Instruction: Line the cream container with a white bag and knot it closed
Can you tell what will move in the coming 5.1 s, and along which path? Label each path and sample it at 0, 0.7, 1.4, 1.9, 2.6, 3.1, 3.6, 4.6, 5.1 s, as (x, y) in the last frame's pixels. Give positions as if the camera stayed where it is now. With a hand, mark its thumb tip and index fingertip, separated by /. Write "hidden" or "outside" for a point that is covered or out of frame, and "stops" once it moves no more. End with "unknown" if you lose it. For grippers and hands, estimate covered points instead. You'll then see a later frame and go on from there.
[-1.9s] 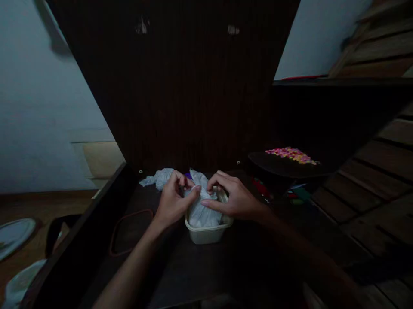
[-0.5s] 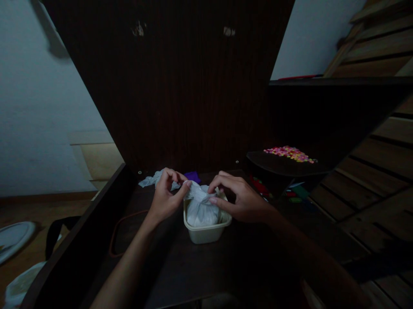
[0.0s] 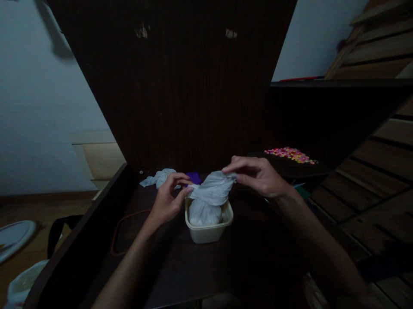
white plastic bag: (208, 198) (204, 206) (215, 166) (215, 169) (197, 174) (204, 174) (202, 180) (215, 165) (227, 168)
left hand: (191, 187)/(188, 180) (195, 185)/(190, 174) (201, 186)/(200, 179) (215, 188)/(206, 179) (196, 134)/(188, 138) (189, 158)/(169, 128) (189, 145)/(180, 151) (207, 164)/(205, 146) (212, 184)/(208, 197)
right hand: (233, 177)/(220, 171) (210, 191)/(209, 192) (242, 120)/(240, 120) unknown

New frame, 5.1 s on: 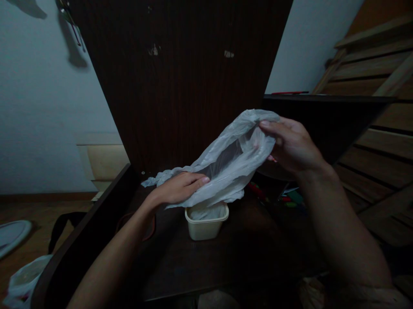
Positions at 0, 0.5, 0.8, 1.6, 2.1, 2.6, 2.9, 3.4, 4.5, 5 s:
white plastic bag: (223, 166) (214, 194) (211, 230) (203, 219) (204, 213) (208, 215) (211, 212) (210, 220) (209, 222) (206, 225)
cream container: (206, 224) (206, 224) (206, 224) (206, 224) (206, 224) (206, 224) (206, 224) (206, 224) (207, 213) (206, 211)
left hand: (210, 180)/(206, 193) (208, 213)/(212, 159) (210, 250)/(214, 183) (197, 204)/(191, 183) (200, 185)/(193, 168) (201, 198)/(196, 174) (194, 200)/(194, 176) (182, 192)/(183, 190) (183, 228)/(187, 228) (176, 207)/(176, 210)
right hand: (255, 123)/(257, 133) (242, 166)/(239, 161) (208, 210)/(202, 206) (218, 185)/(218, 187) (213, 197)/(216, 196) (217, 196)/(218, 194) (227, 183)/(223, 184) (232, 198)/(227, 197) (223, 226)/(225, 228) (231, 241)/(239, 243)

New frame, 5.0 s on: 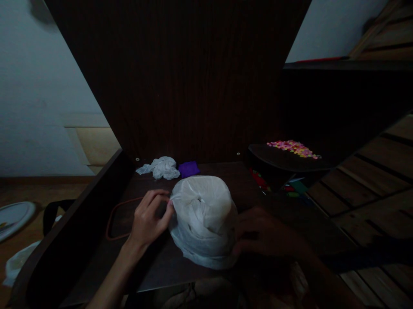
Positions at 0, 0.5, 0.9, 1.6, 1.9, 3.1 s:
white plastic bag: (203, 221) (198, 218) (201, 224) (200, 231) (200, 232) (202, 227)
left hand: (170, 201)/(170, 203) (176, 175)/(177, 177) (182, 179)/(185, 179) (199, 226)/(195, 202) (205, 231)/(202, 213) (199, 236)/(181, 186)
right hand: (232, 242)/(241, 242) (224, 187)/(220, 183) (232, 200)/(229, 202) (218, 229)/(210, 181) (214, 232)/(205, 201) (223, 216)/(214, 192)

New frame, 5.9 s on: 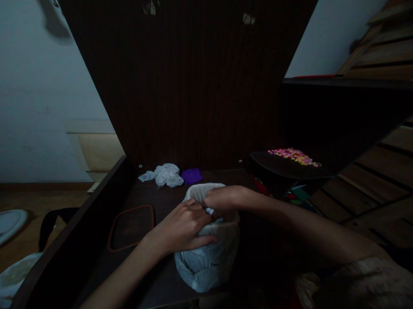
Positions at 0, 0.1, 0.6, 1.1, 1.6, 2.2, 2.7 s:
white plastic bag: (208, 243) (208, 243) (208, 244) (207, 241) (206, 230) (201, 215) (202, 214)
cream container: (210, 223) (210, 223) (210, 223) (209, 223) (206, 217) (205, 210) (203, 209)
left hand: (217, 241)/(213, 224) (215, 237)/(211, 226) (214, 233)/(208, 228) (210, 228)/(203, 225) (197, 250)/(184, 224) (168, 236)/(171, 222) (174, 212)/(177, 196)

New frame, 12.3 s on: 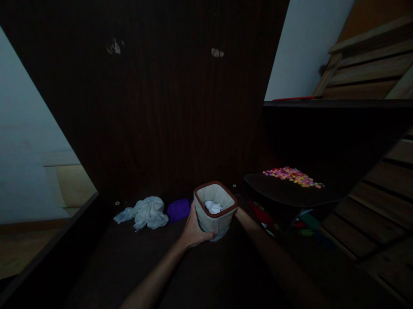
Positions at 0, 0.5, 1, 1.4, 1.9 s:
white plastic bag: (215, 215) (210, 204) stops
cream container: (215, 213) (210, 201) stops
brown square rim ring: (216, 199) (211, 190) stops
left hand: (216, 232)/(199, 197) (217, 218)/(193, 197) (218, 219)/(196, 200) (195, 218)/(185, 204) (166, 232)/(166, 222)

